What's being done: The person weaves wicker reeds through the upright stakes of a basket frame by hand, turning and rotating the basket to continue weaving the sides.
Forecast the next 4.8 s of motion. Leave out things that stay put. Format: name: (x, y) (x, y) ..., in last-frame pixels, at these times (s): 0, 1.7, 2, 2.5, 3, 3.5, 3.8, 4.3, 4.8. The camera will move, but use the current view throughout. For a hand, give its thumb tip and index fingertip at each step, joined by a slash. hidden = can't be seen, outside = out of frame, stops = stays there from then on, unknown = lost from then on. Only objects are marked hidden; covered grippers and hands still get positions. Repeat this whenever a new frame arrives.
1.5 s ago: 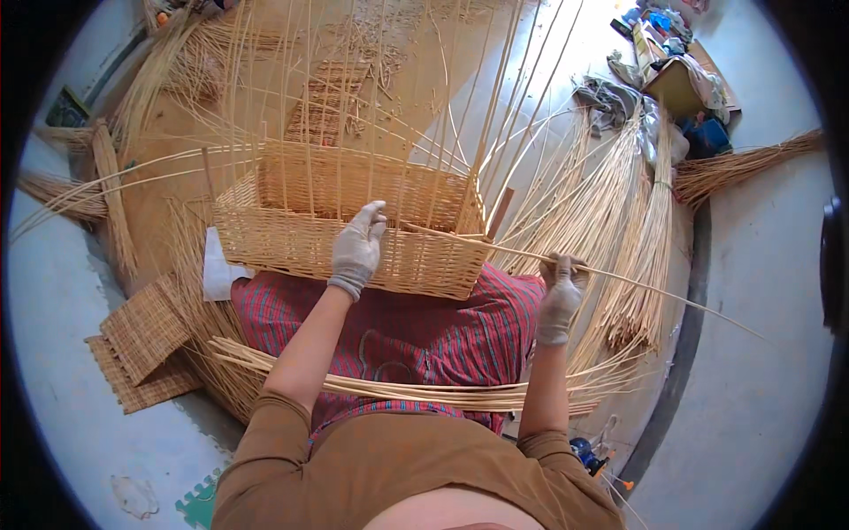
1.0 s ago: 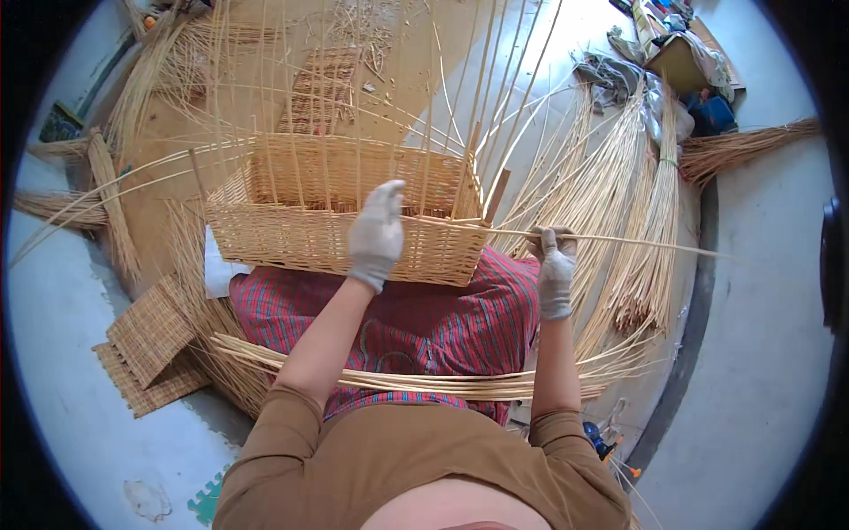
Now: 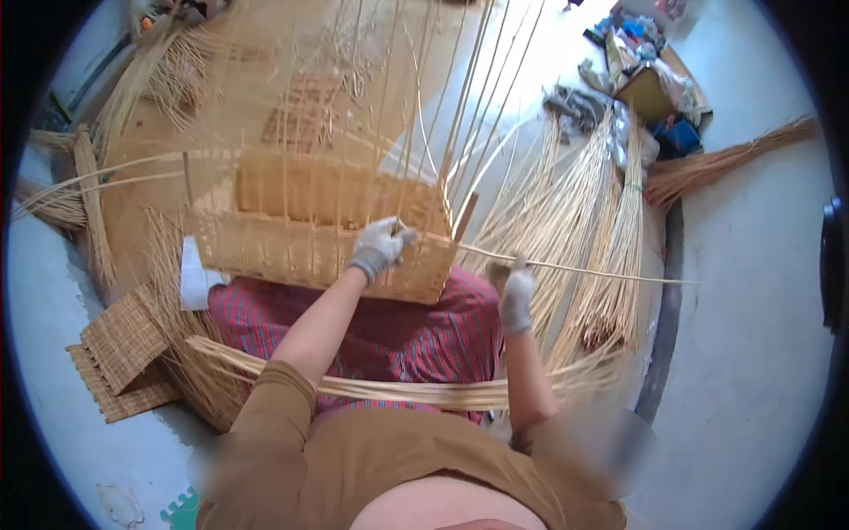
rectangular wicker basket: (322, 223) (312, 237) (317, 234) (311, 234) (317, 232) (323, 227) (320, 231) (326, 228) (319, 232)
long wicker reed: (544, 265) (553, 229) (553, 229) (553, 229) (553, 229) (587, 232) (545, 261) stops
long wicker reed: hidden (506, 256) (498, 263) (416, 135) (530, 235) (542, 232) (500, 140) (523, 248) (455, 230)
left hand: (411, 232)/(403, 234) (330, 238)/(329, 219) (338, 236)/(333, 210) (383, 227)/(378, 235) (390, 224)/(371, 233) (428, 233)/(424, 234) (427, 226)/(421, 232) (442, 252)/(451, 210) (432, 250)/(444, 217)
right hand: (501, 264)/(494, 261) (486, 252)/(490, 249) (465, 254)/(468, 254) (426, 185)/(436, 160) (467, 237)/(465, 234) (506, 215)/(512, 216) (483, 165)/(496, 156) (496, 236)/(503, 241) (435, 279)/(428, 272)

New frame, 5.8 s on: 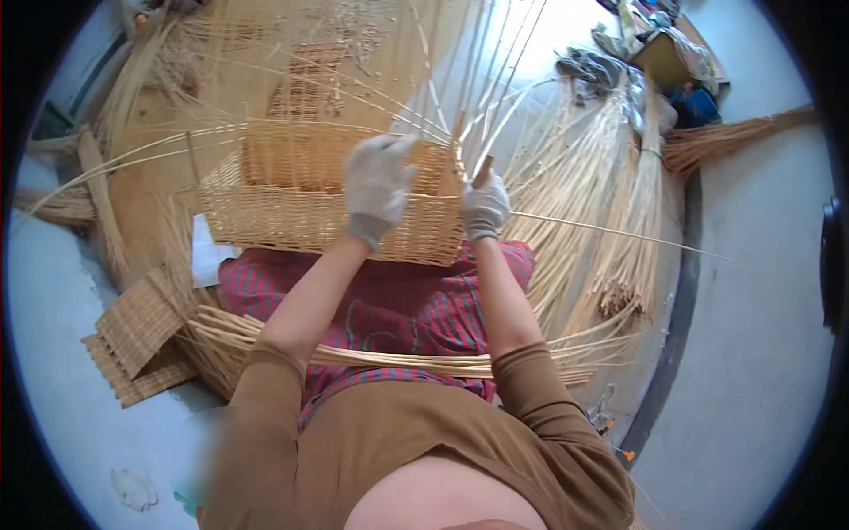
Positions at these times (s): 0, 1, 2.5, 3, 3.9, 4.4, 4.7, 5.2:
long wicker reed: (577, 225) (577, 225) (577, 225) (577, 225) (506, 138) (576, 218) stops
long wicker reed: hidden hidden (512, 218) (401, 62) (569, 224) (571, 219) (571, 234) (571, 234)
long wicker reed: hidden hidden hidden hidden hidden hidden (426, 354) (420, 229)
left hand: (418, 176)/(409, 135) (372, 219)/(372, 189) (331, 178)/(332, 166) (366, 183)/(364, 201) (430, 196)/(426, 202) (426, 188)/(418, 185) (389, 258)/(391, 234) (324, 238)/(323, 229)
right hand: (469, 177)/(480, 175) (429, 354)/(427, 348) (472, 205)/(473, 208) (398, 98)/(424, 56) (484, 164)/(499, 148) (454, 251)/(450, 245) (407, 358)/(410, 351) (407, 233)/(411, 221)

